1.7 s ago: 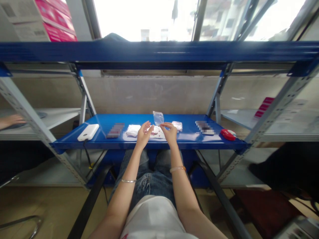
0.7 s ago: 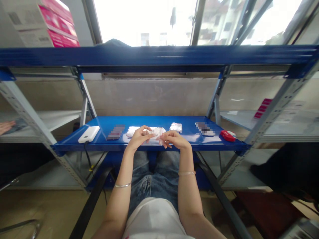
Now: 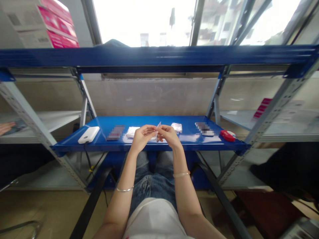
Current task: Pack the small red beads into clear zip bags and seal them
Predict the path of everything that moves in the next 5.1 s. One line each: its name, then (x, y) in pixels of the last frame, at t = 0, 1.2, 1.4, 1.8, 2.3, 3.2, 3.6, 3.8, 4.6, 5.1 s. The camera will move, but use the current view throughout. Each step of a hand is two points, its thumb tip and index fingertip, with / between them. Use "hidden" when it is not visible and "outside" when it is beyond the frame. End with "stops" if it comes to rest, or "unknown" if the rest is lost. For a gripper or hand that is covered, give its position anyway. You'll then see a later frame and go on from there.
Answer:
clear zip bag: (159, 132) (154, 131) (153, 130) (153, 130) (152, 130) (152, 132) (152, 130) (152, 129) (148, 130) (165, 129)
left hand: (158, 132)/(156, 128) (153, 130)/(153, 132) (151, 129)/(151, 132) (150, 128)/(151, 130) (149, 129)/(151, 128) (146, 134)/(153, 128) (144, 129)/(145, 127) (138, 130)/(143, 129) (142, 132)/(145, 127) (137, 130)/(142, 125)
right hand: (156, 128)/(157, 133) (153, 130)/(153, 133) (151, 130)/(153, 134) (151, 130)/(155, 135) (151, 130)/(154, 135) (152, 125)/(149, 130) (153, 126)/(151, 127) (144, 130)/(152, 126) (139, 136)/(150, 125) (157, 126)/(167, 127)

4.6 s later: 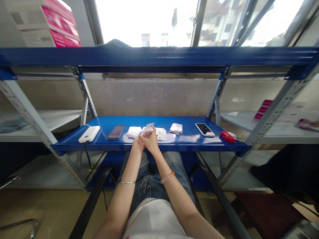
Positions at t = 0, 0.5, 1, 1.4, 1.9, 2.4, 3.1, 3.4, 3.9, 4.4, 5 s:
clear zip bag: (148, 129) (165, 129) (172, 131) (171, 132) (172, 131) (171, 131) (164, 125) (160, 125) (149, 123) stops
small red beads: (141, 137) (140, 133) (148, 128) (148, 129) (152, 134) stops
left hand: (143, 132)/(146, 127) (138, 129)/(142, 124) (145, 122)/(150, 121) (145, 122)/(151, 122) (147, 121)/(151, 124) (150, 137)/(151, 135) (149, 132)/(150, 131) (155, 132)/(155, 135) (147, 129)/(148, 133) (148, 130)/(148, 132) (150, 131)/(150, 133)
right hand: (140, 136)/(151, 125) (157, 126)/(168, 127) (165, 127)/(174, 129) (164, 128)/(173, 130) (165, 128)/(173, 130) (166, 128)/(172, 129) (160, 127)/(158, 127) (157, 127)/(155, 127) (154, 130)/(154, 132) (154, 129)/(154, 131) (152, 131)/(152, 133)

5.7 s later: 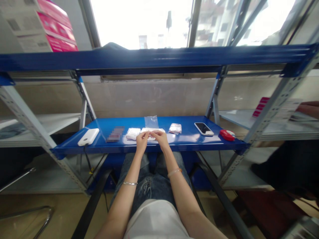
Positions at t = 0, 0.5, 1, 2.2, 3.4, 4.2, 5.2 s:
clear zip bag: (151, 123) (149, 124) (139, 126) (133, 132) stops
clear zip bag: hidden hidden hidden (175, 129) (175, 135) (173, 135) (157, 132)
left hand: (149, 131)/(151, 133) (146, 131)/(148, 133) (135, 132)/(134, 132) (152, 136)/(154, 133) (154, 137)/(155, 134) (159, 142)/(162, 139) (155, 131)/(153, 130)
right hand: (151, 133)/(151, 133) (150, 132)/(148, 133) (144, 136)/(145, 130) (172, 135)/(172, 132) (168, 135)/(168, 135) (167, 134)/(168, 135) (161, 132)/(160, 126)

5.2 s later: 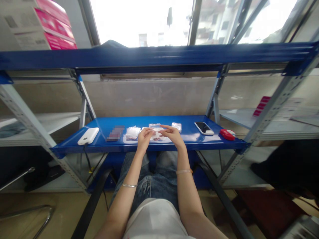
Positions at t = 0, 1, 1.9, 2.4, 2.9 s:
clear zip bag: (157, 131) (162, 143) (155, 141) (150, 136) (150, 135)
left hand: (155, 130)/(153, 129) (156, 132)/(154, 138) (155, 136)/(154, 142) (149, 132)/(149, 132) (150, 133)/(153, 127)
right hand: (161, 131)/(160, 125) (159, 141)/(160, 145) (155, 135)/(155, 139) (150, 134)/(153, 139) (150, 129)/(151, 134)

